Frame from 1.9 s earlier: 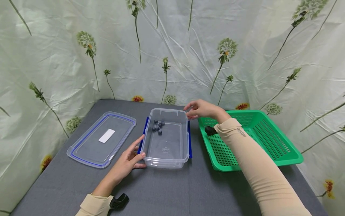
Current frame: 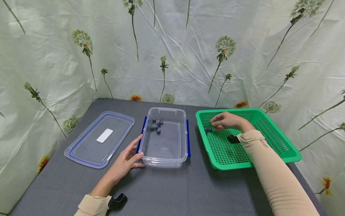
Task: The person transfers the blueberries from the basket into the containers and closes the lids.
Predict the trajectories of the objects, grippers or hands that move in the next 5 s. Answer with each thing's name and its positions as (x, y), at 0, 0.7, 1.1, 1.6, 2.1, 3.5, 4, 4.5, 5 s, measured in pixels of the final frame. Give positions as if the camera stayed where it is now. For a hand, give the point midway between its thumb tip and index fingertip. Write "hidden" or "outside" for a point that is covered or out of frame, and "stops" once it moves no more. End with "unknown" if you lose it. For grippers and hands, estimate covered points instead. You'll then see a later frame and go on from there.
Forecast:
blueberry: (209, 130) (209, 129) (209, 130) (209, 130) (210, 127) (202, 112) (193, 111) (183, 114) (177, 118)
right hand: (211, 125) (210, 130) (209, 131) (209, 131) (211, 126) (202, 112) (192, 111) (182, 114) (175, 117)

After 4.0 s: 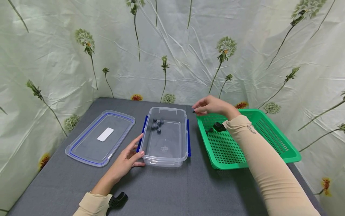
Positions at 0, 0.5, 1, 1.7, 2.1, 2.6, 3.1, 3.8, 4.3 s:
blueberry: (194, 111) (184, 114) (178, 117) (163, 124) stops
right hand: (193, 110) (183, 114) (176, 116) (179, 115) (184, 113) (193, 112) (202, 114) (209, 122) (211, 127)

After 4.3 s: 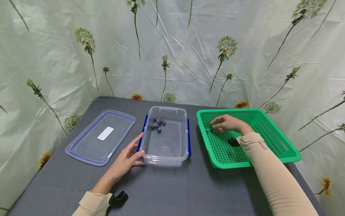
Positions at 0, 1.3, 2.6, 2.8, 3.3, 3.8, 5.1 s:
blueberry: (212, 130) (212, 130) (205, 119) (200, 119) (186, 120) (171, 119) (166, 120)
right hand: (211, 127) (211, 131) (204, 121) (200, 120) (185, 120) (170, 119) (165, 114)

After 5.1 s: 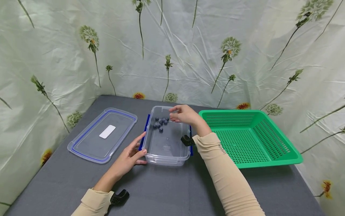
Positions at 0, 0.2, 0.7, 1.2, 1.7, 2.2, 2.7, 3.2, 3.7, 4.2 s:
right hand: (167, 114) (169, 113) (178, 109) (192, 107) (203, 110) (208, 117) (210, 128) (208, 132) stops

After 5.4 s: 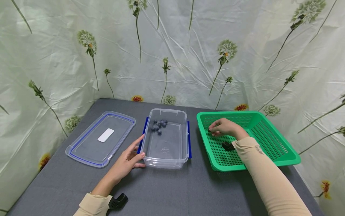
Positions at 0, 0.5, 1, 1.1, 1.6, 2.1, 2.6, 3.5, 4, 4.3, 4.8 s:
blueberry: (209, 130) (211, 126) (212, 120) (212, 119) (210, 114) (199, 111) (184, 111) (179, 127) stops
right hand: (209, 131) (211, 126) (212, 121) (212, 120) (210, 115) (199, 111) (185, 113) (176, 116) (184, 114) (191, 111) (201, 111)

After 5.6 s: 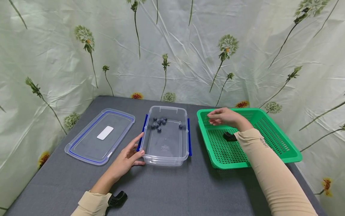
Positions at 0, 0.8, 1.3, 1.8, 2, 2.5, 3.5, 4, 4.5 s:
blueberry: hidden (207, 131) (207, 131) (207, 132) (207, 130) (208, 125) (205, 115) (197, 112) (183, 113)
right hand: (207, 117) (205, 124) (204, 129) (204, 130) (204, 129) (208, 124) (205, 115) (197, 111) (182, 112)

